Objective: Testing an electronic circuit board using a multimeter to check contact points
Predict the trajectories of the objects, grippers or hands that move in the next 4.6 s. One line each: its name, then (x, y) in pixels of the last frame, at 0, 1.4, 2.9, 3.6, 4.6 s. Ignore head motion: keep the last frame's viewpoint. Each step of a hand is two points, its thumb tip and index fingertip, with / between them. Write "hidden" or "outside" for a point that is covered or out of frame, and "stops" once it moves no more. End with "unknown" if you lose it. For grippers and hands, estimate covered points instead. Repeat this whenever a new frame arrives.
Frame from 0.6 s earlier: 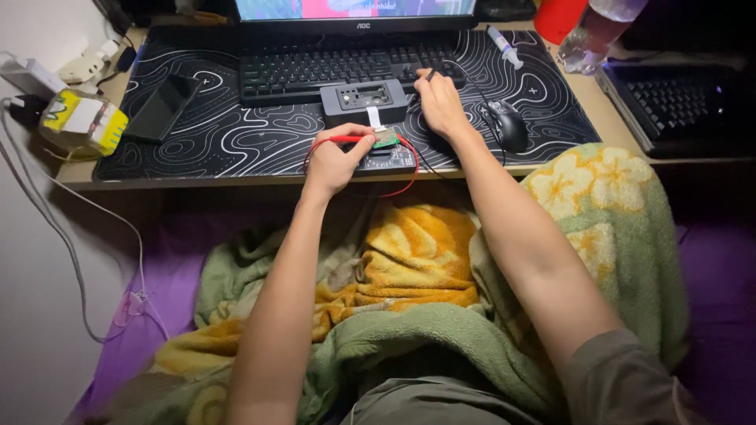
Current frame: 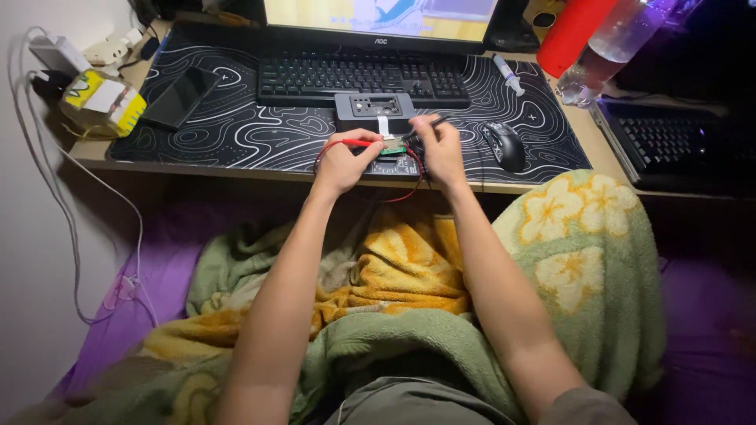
right hand: (415, 118)/(407, 123) (402, 136)/(406, 135) (403, 137)/(406, 135) (401, 140)/(401, 135) (410, 134)/(403, 136)

